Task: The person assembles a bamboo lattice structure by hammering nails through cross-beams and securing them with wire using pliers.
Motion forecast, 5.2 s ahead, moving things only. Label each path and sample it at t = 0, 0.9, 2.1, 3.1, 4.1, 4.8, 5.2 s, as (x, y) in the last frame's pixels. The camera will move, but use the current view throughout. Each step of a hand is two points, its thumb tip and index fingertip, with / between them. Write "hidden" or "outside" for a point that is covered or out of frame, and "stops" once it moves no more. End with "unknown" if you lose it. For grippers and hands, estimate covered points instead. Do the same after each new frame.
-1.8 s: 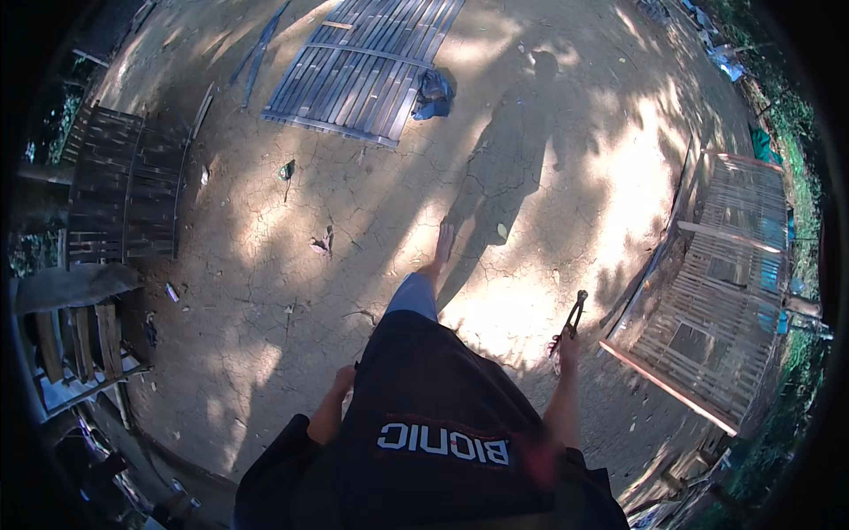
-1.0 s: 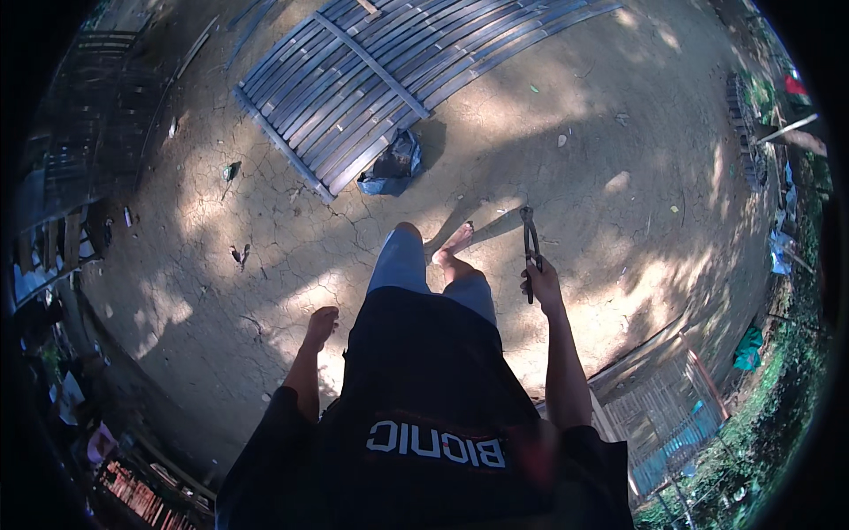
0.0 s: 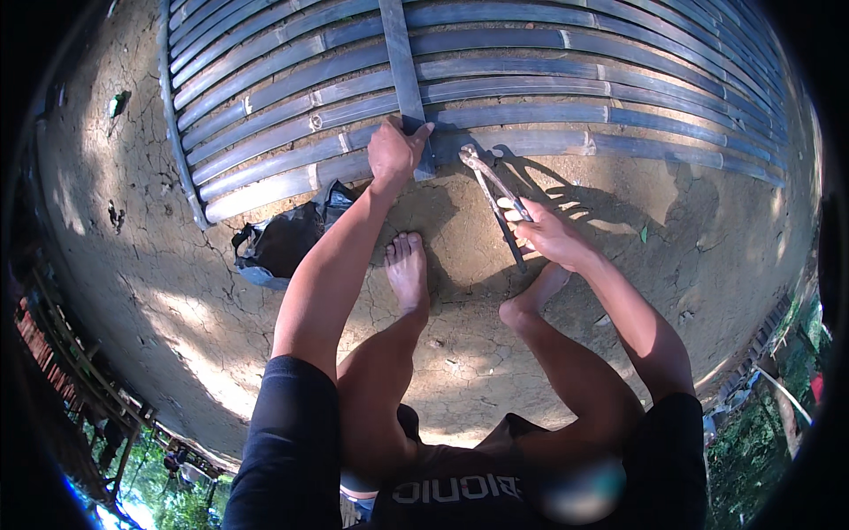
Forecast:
long metal pincer pliers: (496, 196) (481, 182) (487, 177) (480, 162) (482, 149) (481, 182) (483, 153)
short bamboo cross-beam strip: (397, 40) (372, 44) (373, 62) (389, 34) (389, 41) (385, 51) (385, 56)
left hand: (424, 134)/(400, 131) (429, 159)/(386, 113) (426, 168)/(389, 117) (416, 163)/(398, 113) (433, 163)/(396, 112) (429, 166)/(395, 117) unknown
right hand: (514, 228)/(505, 207) (495, 192)/(503, 171) (514, 196)/(511, 196) (522, 179)/(502, 142) (521, 166)/(502, 139) (526, 208)/(503, 167) (528, 171)/(507, 146)

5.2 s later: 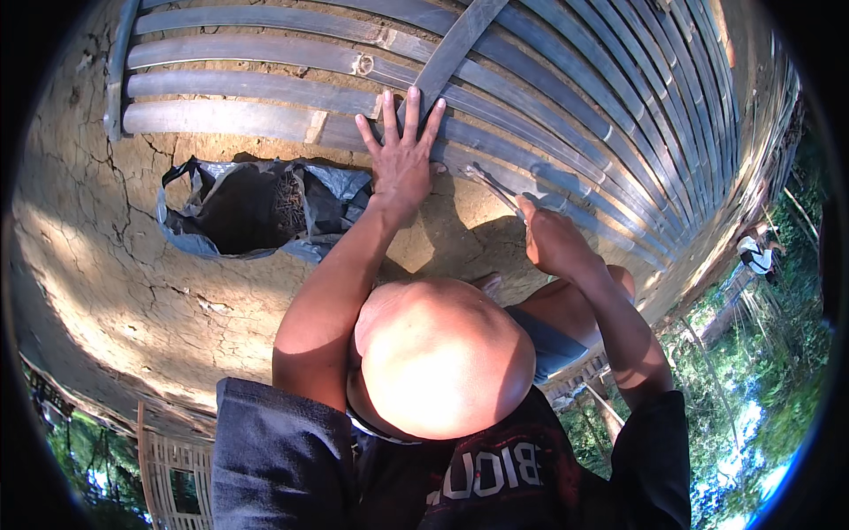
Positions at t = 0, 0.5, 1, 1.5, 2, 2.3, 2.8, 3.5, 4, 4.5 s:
long metal pincer pliers: (500, 189) (488, 192) (500, 188) (500, 187) (496, 183) (496, 197) (493, 263) (513, 251) (516, 195) (511, 179)
short bamboo cross-beam strip: (461, 30) (456, 37) (450, 45) (426, 76) (417, 77) (420, 74) (425, 68) (428, 56) (440, 50) (435, 58)
right hand: (537, 232)/(524, 196) (507, 231)/(506, 211) (530, 210)/(527, 192) (523, 185)/(524, 164) (520, 177)/(522, 164) (516, 197)/(518, 189) (495, 263)/(495, 270) (516, 248)/(510, 220) (535, 184)/(522, 151) (542, 181)/(551, 170)

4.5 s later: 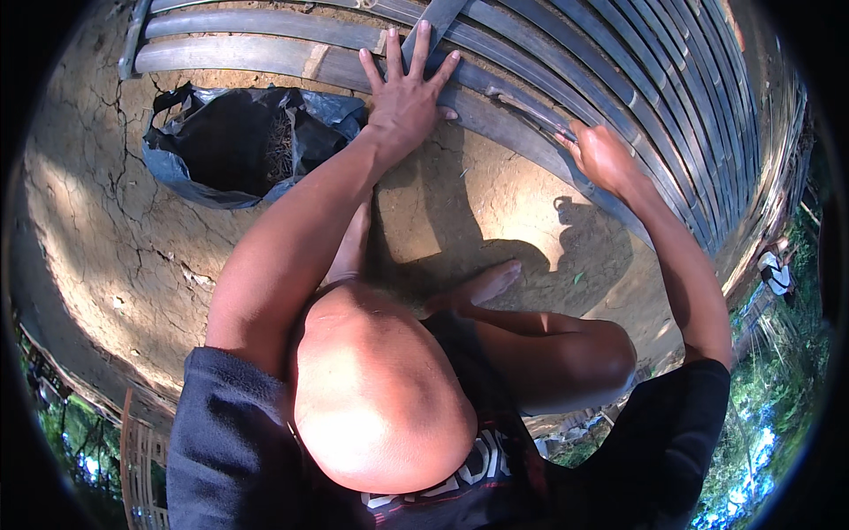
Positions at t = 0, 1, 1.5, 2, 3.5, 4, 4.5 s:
long metal pincer pliers: (532, 117) (548, 231) (577, 248) stops
short bamboo cross-beam strip: (444, 11) outside outside outside outside outside outside
left hand: (450, 110)/(461, 55) (426, 89)/(441, 36) (453, 91)/(444, 62) (483, 114)/(484, 90) (443, 124)/(443, 125) stops
right hand: (568, 145)/(576, 136) (531, 243)/(539, 224) (566, 245)/(581, 242) (507, 77)/(499, 78) (491, 67)/(489, 65) stops

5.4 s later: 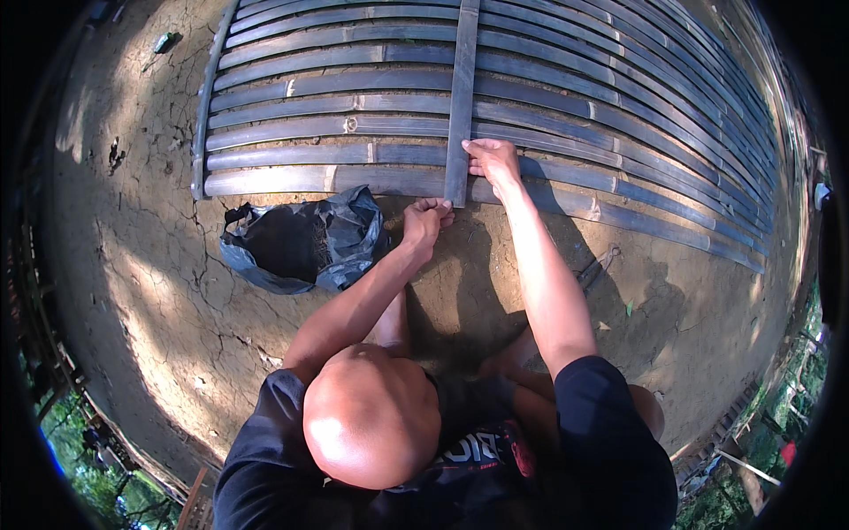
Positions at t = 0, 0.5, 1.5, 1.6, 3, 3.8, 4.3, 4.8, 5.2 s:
short bamboo cross-beam strip: (464, 73) (465, 75) (470, 37) (470, 39) (465, 41) (462, 60) (461, 62) (463, 57) (472, 35)
left hand: (448, 201)/(448, 204) (450, 200)/(449, 201) (450, 202)/(452, 205) (449, 201)/(451, 204) (446, 202)/(446, 204) (446, 201)/(446, 203) (444, 201)/(445, 203) (447, 204)/(448, 206) (461, 252)/(460, 258)

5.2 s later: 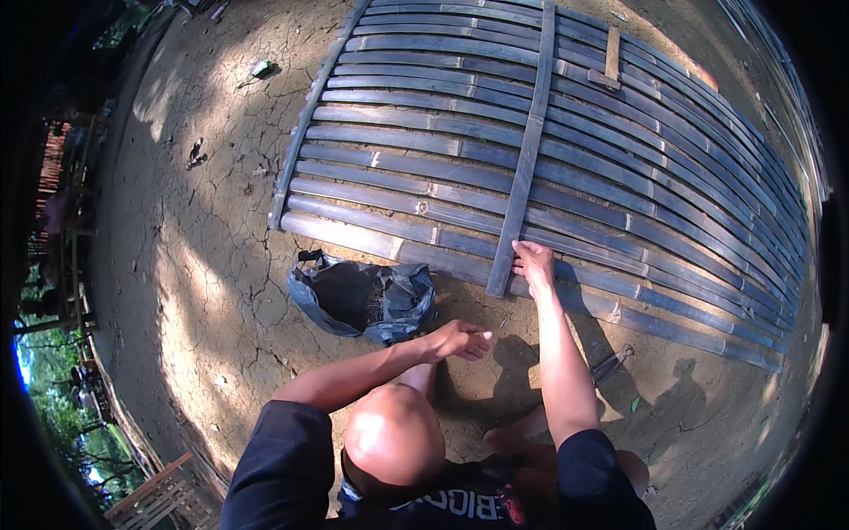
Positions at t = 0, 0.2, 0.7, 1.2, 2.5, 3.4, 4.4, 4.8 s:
left hand: (490, 334)/(488, 338) (425, 368)/(432, 370) (293, 509)/(297, 493) outside (353, 502)/(392, 480) unknown
right hand: (513, 240)/(511, 244) (518, 271)/(517, 272) (617, 513)/(614, 515) outside unknown

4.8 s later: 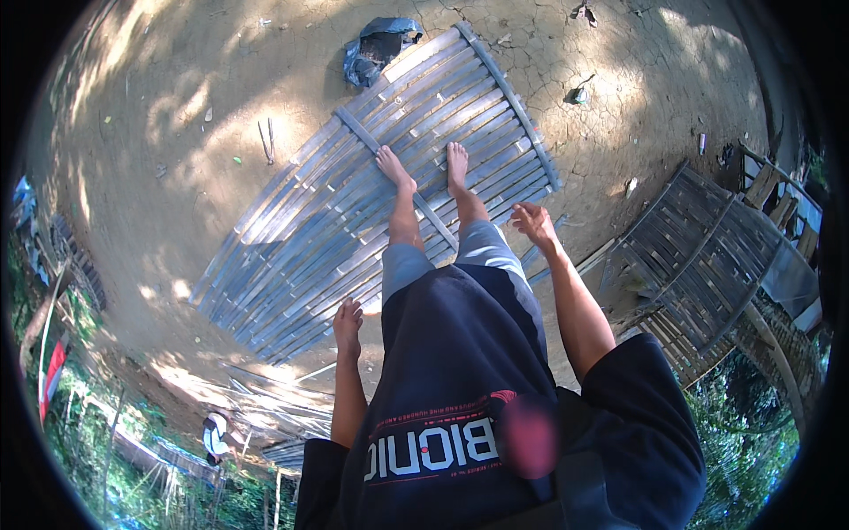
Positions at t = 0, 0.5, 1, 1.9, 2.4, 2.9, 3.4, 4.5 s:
left hand: (347, 300)/(350, 298) (389, 304)/(390, 301) (401, 308)/(402, 305) (359, 173)/(355, 172) (363, 150)/(357, 142) (359, 152)/(354, 144) (361, 151)/(356, 144) (344, 141)/(335, 132)
right hand: (517, 207)/(513, 208) (548, 186)/(544, 185) (547, 183)/(544, 185) (442, 108)/(441, 101) (436, 94)/(432, 84) (432, 96)/(429, 87) (434, 95)/(431, 86) (406, 92)/(402, 81)

